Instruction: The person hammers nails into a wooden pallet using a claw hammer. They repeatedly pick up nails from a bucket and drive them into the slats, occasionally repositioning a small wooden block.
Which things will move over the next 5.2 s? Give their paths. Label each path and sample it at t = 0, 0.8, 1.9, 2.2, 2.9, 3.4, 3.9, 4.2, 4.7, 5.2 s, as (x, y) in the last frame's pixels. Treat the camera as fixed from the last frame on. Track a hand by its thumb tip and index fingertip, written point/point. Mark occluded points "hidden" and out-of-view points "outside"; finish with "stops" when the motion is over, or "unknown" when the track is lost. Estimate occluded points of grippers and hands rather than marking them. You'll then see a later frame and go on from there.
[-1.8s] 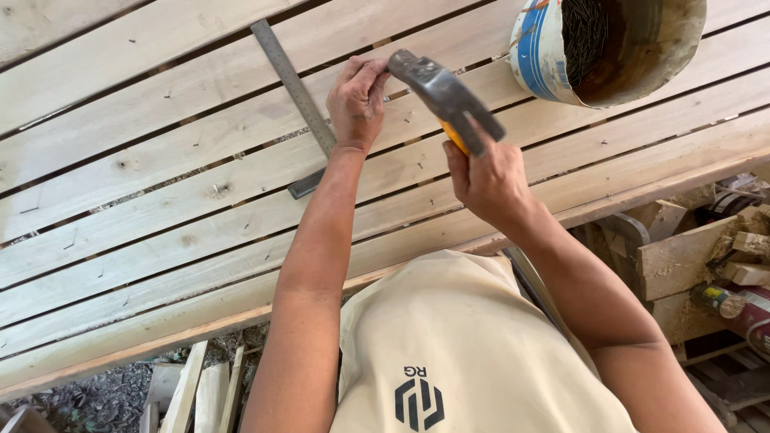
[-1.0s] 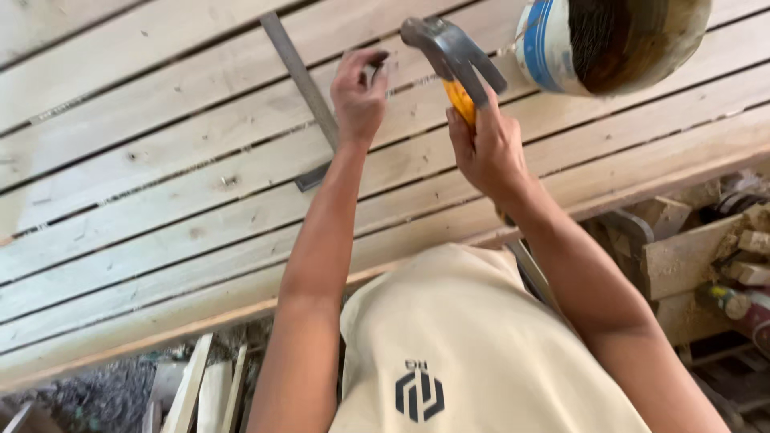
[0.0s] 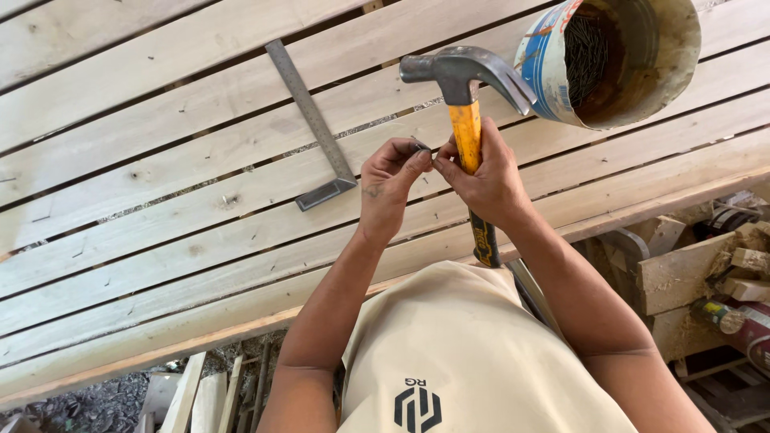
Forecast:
claw hammer with yellow and black handle: (467, 130) (476, 130) (441, 87) (436, 87) (414, 77) (490, 220) (493, 216) (498, 213) stops
steel nail: (426, 148) (377, 48) (376, 47) (376, 47) hidden hidden hidden hidden hidden hidden
left hand: (425, 158)/(426, 152) (373, 49)/(374, 41) (374, 48)/(374, 39) (376, 46)/(374, 38) (372, 52)/(372, 43) (338, 34)/(349, 31) (526, 86)/(522, 86) (510, 81)/(503, 84) (539, 80)/(537, 71) (622, 28)/(616, 42)
right hand: (439, 161)/(457, 146) (452, 154)/(475, 147) (433, 105)/(441, 85) (430, 110)/(444, 84) (408, 95)/(424, 84) (489, 228)/(491, 231) (481, 235)/(493, 226) (489, 233)/(499, 221) (491, 236)/(500, 225) (493, 235)/(505, 226)

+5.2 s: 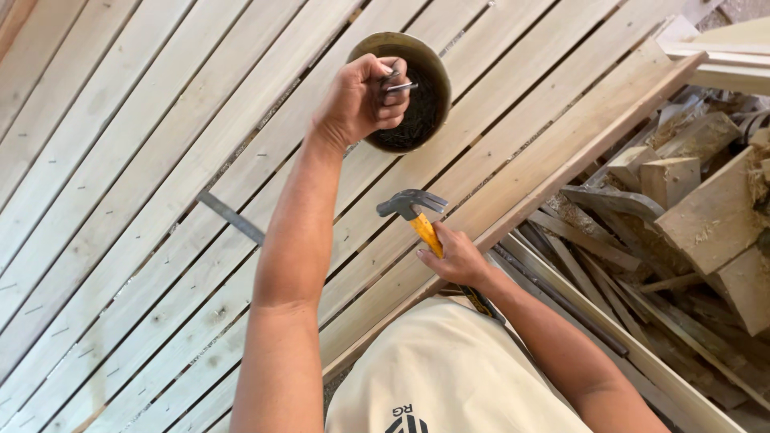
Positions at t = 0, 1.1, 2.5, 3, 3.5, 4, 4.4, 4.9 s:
claw hammer with yellow and black handle: (425, 230) (474, 170) (435, 195) (443, 183) (404, 172) (373, 166) (355, 158) (327, 141)
handful of nails: (397, 84) (413, 183) (399, 194) (407, 192) (382, 199) (322, 206) hidden hidden
steel nail: hidden hidden hidden hidden hidden (304, 193) (197, 102) (198, 70)
left hand: (385, 69)/(383, 82) (403, 173)/(398, 187) (393, 177)/(401, 194) (389, 174)/(408, 179) (379, 196)/(383, 187) (313, 183)/(321, 178) (209, 97)/(214, 91) (222, 68)/(218, 61)
right hand: (420, 253)/(434, 241) (437, 176)/(455, 172) (418, 204)/(423, 185) (415, 199)/(423, 191) (385, 195)/(395, 191) (356, 187)/(368, 187) (340, 173)/(355, 175) (314, 157)/(330, 157)

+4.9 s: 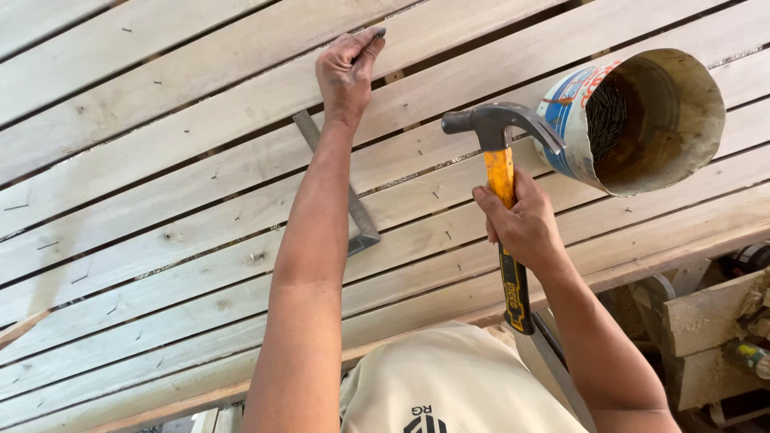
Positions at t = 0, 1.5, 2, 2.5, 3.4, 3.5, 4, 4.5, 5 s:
claw hammer with yellow and black handle: (499, 174) (414, 67) (418, 76) (457, 105) (438, 198) (440, 197) (429, 165) (458, 90) (440, 57)
steel nail: hidden hidden hidden hidden hidden hidden (411, 194) (334, 22) outside
left hand: (379, 33)/(377, 22) (382, 45)/(379, 42) (381, 43)/(379, 38) (351, 48)/(349, 32) (365, 206)/(415, 170) (363, 199)/(406, 168) (411, 203)/(411, 195) (329, 30)/(332, 23) outside
right hand: (477, 186)/(490, 191) (411, 82)/(430, 79) (412, 81)/(433, 59) (445, 137)/(464, 144) (417, 226)/(432, 209) (414, 219)/(430, 207) (410, 189)/(429, 181) (431, 109)/(458, 123) (422, 76)/(442, 81)

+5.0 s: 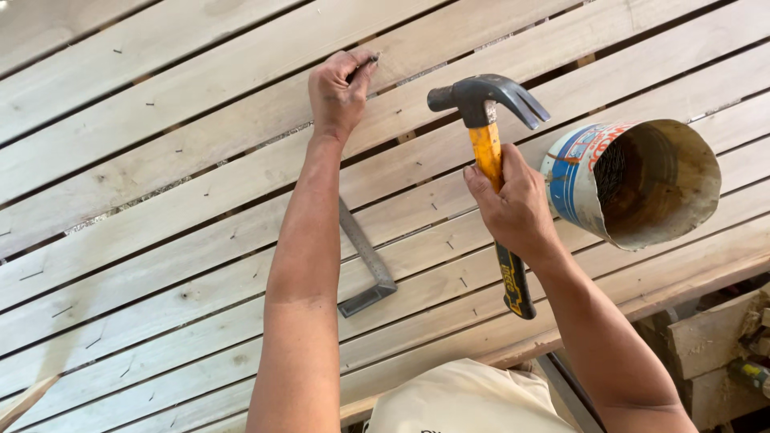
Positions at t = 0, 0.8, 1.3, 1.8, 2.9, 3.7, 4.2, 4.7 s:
claw hammer with yellow and black handle: (486, 150) (406, 90) (420, 94) (457, 204) (453, 199) (486, 148) (450, 84) (374, 32)
steel nail: (375, 59) hidden hidden (362, 79) stops
steel nail: hidden hidden hidden hidden (415, 248) (340, 1) (340, 4) (337, 12)
left hand: (370, 61)/(372, 53) (369, 61)/(366, 57) (368, 58)/(363, 55) (349, 191)/(388, 159) (433, 242)/(429, 231) (341, 4)/outside (343, 12)/(345, 4) (339, 11)/(336, 6)
right hand: (470, 167)/(488, 171) (406, 110)/(422, 99) (410, 107)/(428, 98) (427, 231)/(442, 203) (432, 232)/(452, 220) (454, 166)/(472, 167) (443, 107)/(451, 108) (374, 50)/(394, 48)

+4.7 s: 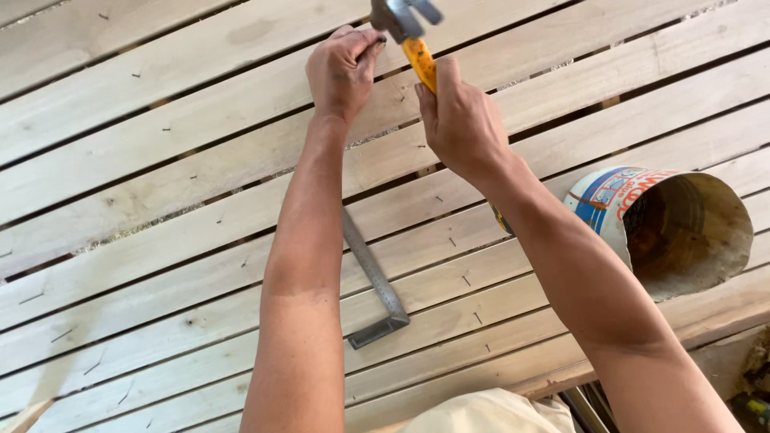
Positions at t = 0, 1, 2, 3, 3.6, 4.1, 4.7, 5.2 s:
claw hammer with yellow and black handle: (420, 60) (457, 212) (460, 212) (468, 137) (414, 28) (380, 4) (511, 266) (520, 370)
handful of nails: hidden (406, 221) (416, 232) hidden hidden hidden hidden hidden
steel nail: (383, 38) (356, 61) stops
left hand: (379, 34)/(376, 29) (348, 199)/(398, 164) (405, 212)/(413, 212) outside/(306, 24) outside/(320, 22) outside (286, 103)/(297, 107) (465, 348)/(461, 328)
right hand: (417, 77)/(438, 76) (426, 242)/(446, 220) (433, 241)/(447, 230) (441, 163)/(460, 160) (404, 50)/(418, 48) (374, 24)/(396, 4) (488, 278)/(495, 274) (499, 386)/(513, 357)

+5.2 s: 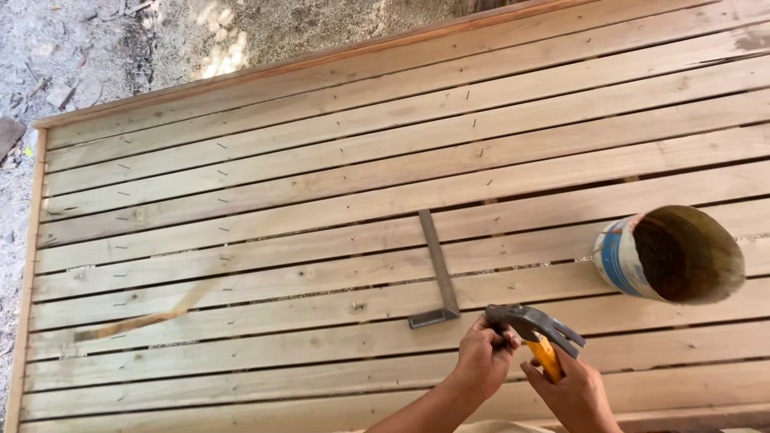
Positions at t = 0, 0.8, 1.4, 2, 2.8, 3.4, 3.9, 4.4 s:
claw hammer with yellow and black handle: (544, 354) outside outside (678, 388) (692, 403) (718, 410) (722, 397) (717, 404)
white and blue bucket of nails: (668, 255) (668, 255) (668, 255) (668, 255) (453, 260) (380, 263) (381, 273) (381, 273)
left hand: (501, 337)/(501, 317) (574, 432)/(577, 415) outside (551, 355)/(548, 353) (445, 316)/(447, 309) (371, 298)/(372, 298) (582, 314)/(583, 311) (582, 305)/(585, 303)
right hand: (525, 364)/(539, 345) outside outside (669, 407)/(678, 411) (672, 412)/outside (698, 420)/(707, 432) (701, 415)/(713, 424) (700, 413)/(715, 417)

